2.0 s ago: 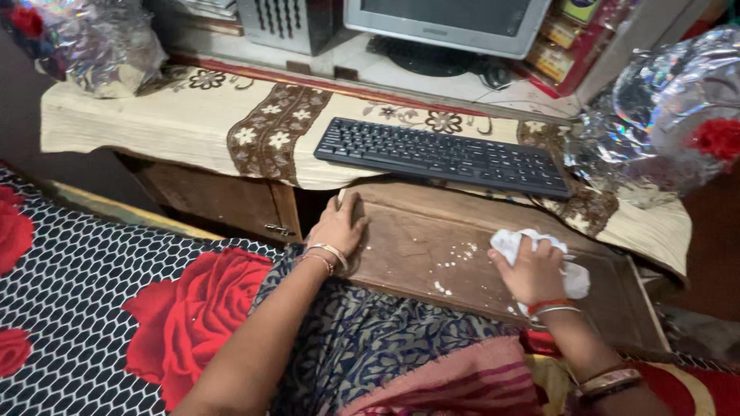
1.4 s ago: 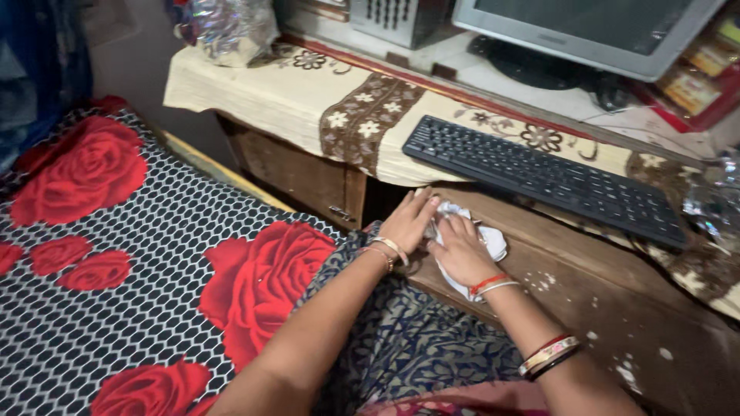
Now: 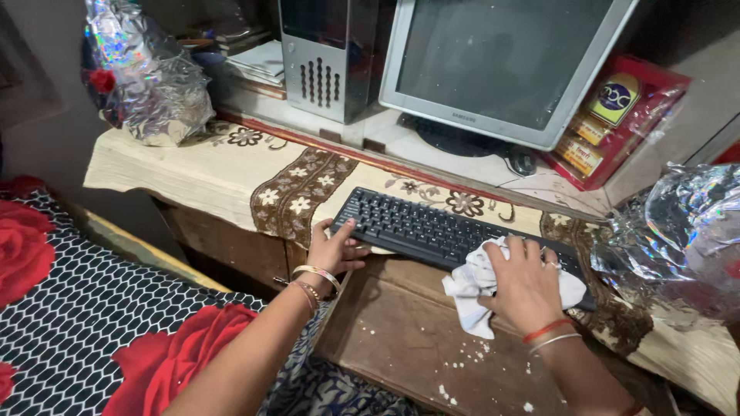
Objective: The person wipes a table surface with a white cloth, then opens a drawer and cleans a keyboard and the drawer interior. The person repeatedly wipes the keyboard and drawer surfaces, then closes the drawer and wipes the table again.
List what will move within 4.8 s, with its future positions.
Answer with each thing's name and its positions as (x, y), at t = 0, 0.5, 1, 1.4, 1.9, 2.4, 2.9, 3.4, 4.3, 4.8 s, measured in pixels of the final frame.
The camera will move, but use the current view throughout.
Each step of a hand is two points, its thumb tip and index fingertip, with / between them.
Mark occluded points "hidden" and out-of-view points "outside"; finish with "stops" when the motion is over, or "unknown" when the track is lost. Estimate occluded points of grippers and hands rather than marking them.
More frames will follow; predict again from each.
white cloth: (497, 283) (511, 304) (530, 415) outside outside (555, 387) (480, 360) (408, 321) (409, 305) (476, 373)
black keyboard: (460, 240) (460, 257) (462, 335) (483, 351) (490, 349) (500, 357) (499, 365) stops
left hand: (351, 222)/(333, 221) (340, 233)/(337, 226) (330, 302)/(332, 293) (359, 328)/(350, 314) (369, 340)/(356, 316) (381, 360)/(369, 293) (386, 373)/(371, 284) (387, 372)/(366, 273) (387, 372)/(365, 273) (384, 374)/(374, 281)
right hand: (484, 300)/(488, 244) (508, 301)/(491, 282) (515, 415)/(499, 386) outside/(521, 406) outside/(530, 402) (570, 380)/(565, 343) (473, 338)/(462, 299) (390, 295)/(386, 255) (392, 302)/(384, 272) (473, 399)/(446, 352)

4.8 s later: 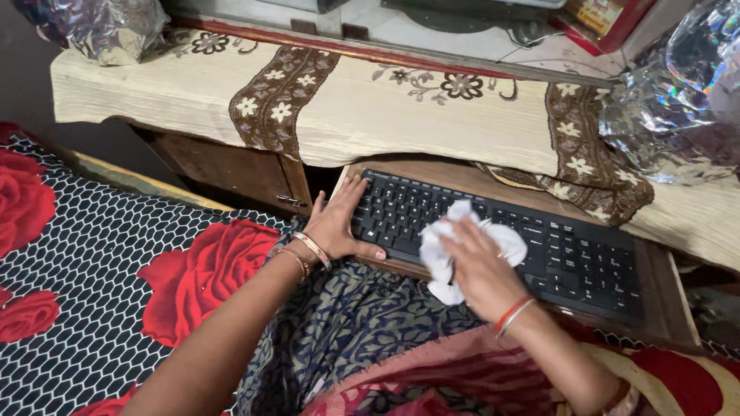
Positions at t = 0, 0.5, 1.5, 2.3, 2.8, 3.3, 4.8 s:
white cloth: (466, 246) (488, 223) (540, 252) (514, 244) (516, 244) (516, 244) (615, 283)
left hand: (380, 260)/(359, 178) (381, 257)/(373, 184) (421, 256)/(393, 184) (449, 265)/(429, 181) (417, 278)/(423, 253) (426, 281)/(438, 253) (445, 267)/(427, 200)
right hand: (465, 269)/(437, 232) (472, 230)/(460, 200) (519, 258)/(513, 225) (498, 253)/(487, 217) (506, 243)/(505, 209) (504, 242)/(501, 211) (580, 274)/(593, 243)

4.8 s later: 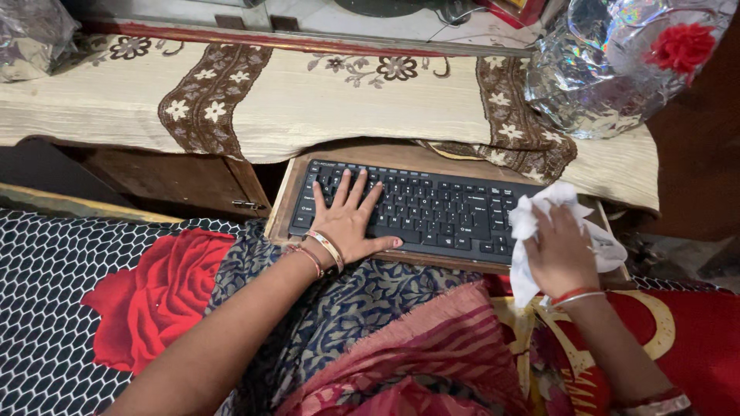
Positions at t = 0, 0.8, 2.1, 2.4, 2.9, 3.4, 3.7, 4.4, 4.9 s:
white cloth: (556, 240) (459, 200) (368, 197) (362, 191) (344, 186) (358, 185) (383, 190) (381, 195) (487, 221)
black keyboard: (445, 215) (430, 213) (442, 216) (434, 214) (425, 209) (429, 209) (447, 216) stops
left hand: (400, 246)/(377, 184) (393, 244)/(371, 182) (331, 252)/(300, 175) (328, 251)/(295, 174) (327, 252)/(290, 174) (326, 250)/(290, 171) (328, 251)/(295, 178) (325, 254)/(313, 193) (326, 254)/(313, 194)
right hand: (525, 237)/(534, 206) (422, 204)/(427, 178) (350, 219)/(326, 190) (332, 208)/(320, 176) (321, 198)/(301, 177) (346, 195)/(321, 170) (378, 201)/(354, 176) (375, 206)/(347, 183) (477, 199)/(479, 186)

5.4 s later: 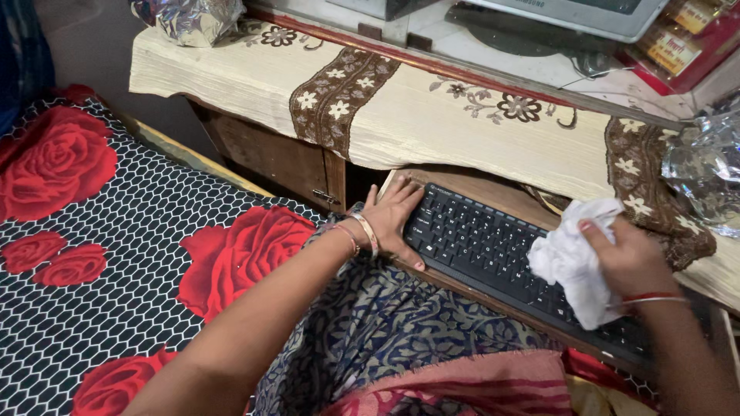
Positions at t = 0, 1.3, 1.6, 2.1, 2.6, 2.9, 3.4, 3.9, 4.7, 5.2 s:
white cloth: (576, 260) (546, 260) (526, 253) (510, 252) (466, 223) (465, 222) (546, 259) (524, 257) (547, 256) (649, 310)
black keyboard: (549, 270) (530, 260) (535, 261) (533, 260) (536, 264) (538, 267) (537, 265) (542, 268) stops
right hand: (582, 231)/(588, 230) (547, 247)/(549, 223) (512, 239)/(512, 214) (490, 230)/(492, 219) (446, 201)/(443, 183) (446, 200)/(436, 188) (533, 228)/(526, 214) (506, 234)/(509, 215) (525, 237)/(526, 218) (641, 281)/(643, 271)

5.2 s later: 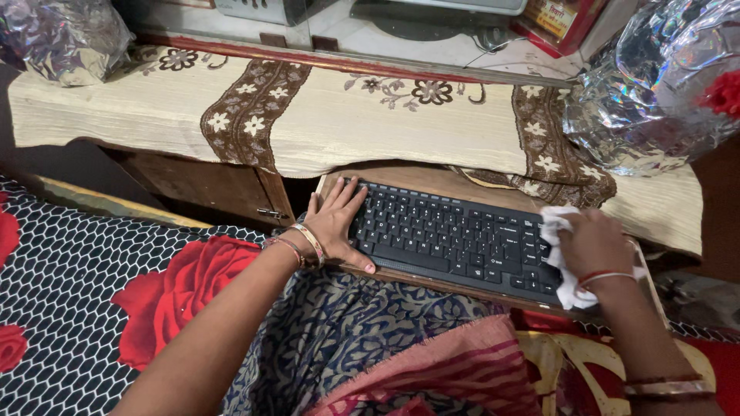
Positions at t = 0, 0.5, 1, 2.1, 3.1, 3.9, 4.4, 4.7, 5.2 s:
white cloth: (575, 255) (528, 274) (477, 238) (387, 244) (380, 213) (445, 239) (498, 266) (552, 264) (592, 268)
left hand: (368, 277)/(360, 187) (369, 275)/(359, 186) (370, 276)/(359, 187) (351, 270)/(332, 189) (352, 270)/(335, 187) (371, 274)/(356, 189) (377, 277)/(360, 190) stops
right hand: (563, 231)/(563, 221) (504, 260)/(503, 237) (457, 222)/(448, 203) (367, 249)/(348, 231) (350, 205)/(341, 186) (419, 226)/(414, 206) (472, 252)/(469, 232) (530, 243)/(533, 224) (572, 243)/(585, 228)

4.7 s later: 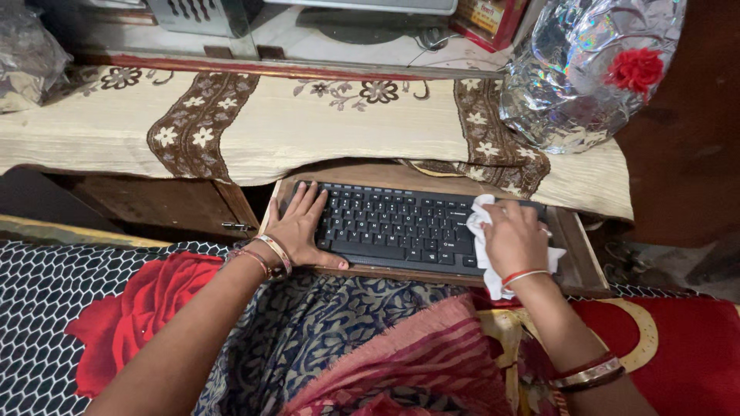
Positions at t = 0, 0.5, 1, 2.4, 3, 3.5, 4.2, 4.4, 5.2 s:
white cloth: (505, 244) (542, 244) (472, 241) (363, 236) (348, 237) (344, 207) (359, 238) (402, 236) (436, 245)
black keyboard: (434, 232) (435, 232) (435, 228) (421, 233) (418, 232) (425, 230) (428, 234) (428, 233) (425, 227)
left hand: (342, 272)/(321, 190) (343, 272)/(323, 191) (344, 271)/(321, 190) (342, 276)/(319, 194) (329, 274)/(301, 186) (323, 270)/(291, 184) (321, 271)/(292, 190) (321, 269)/(292, 192) (329, 281)/(324, 200)
right hand: (483, 226)/(485, 208) (523, 222)/(533, 207) (448, 229)/(445, 208) (336, 237)/(325, 215) (315, 238)/(308, 219) (309, 211)/(304, 190) (339, 254)/(314, 233) (375, 245)/(359, 224) (408, 283)/(392, 229)

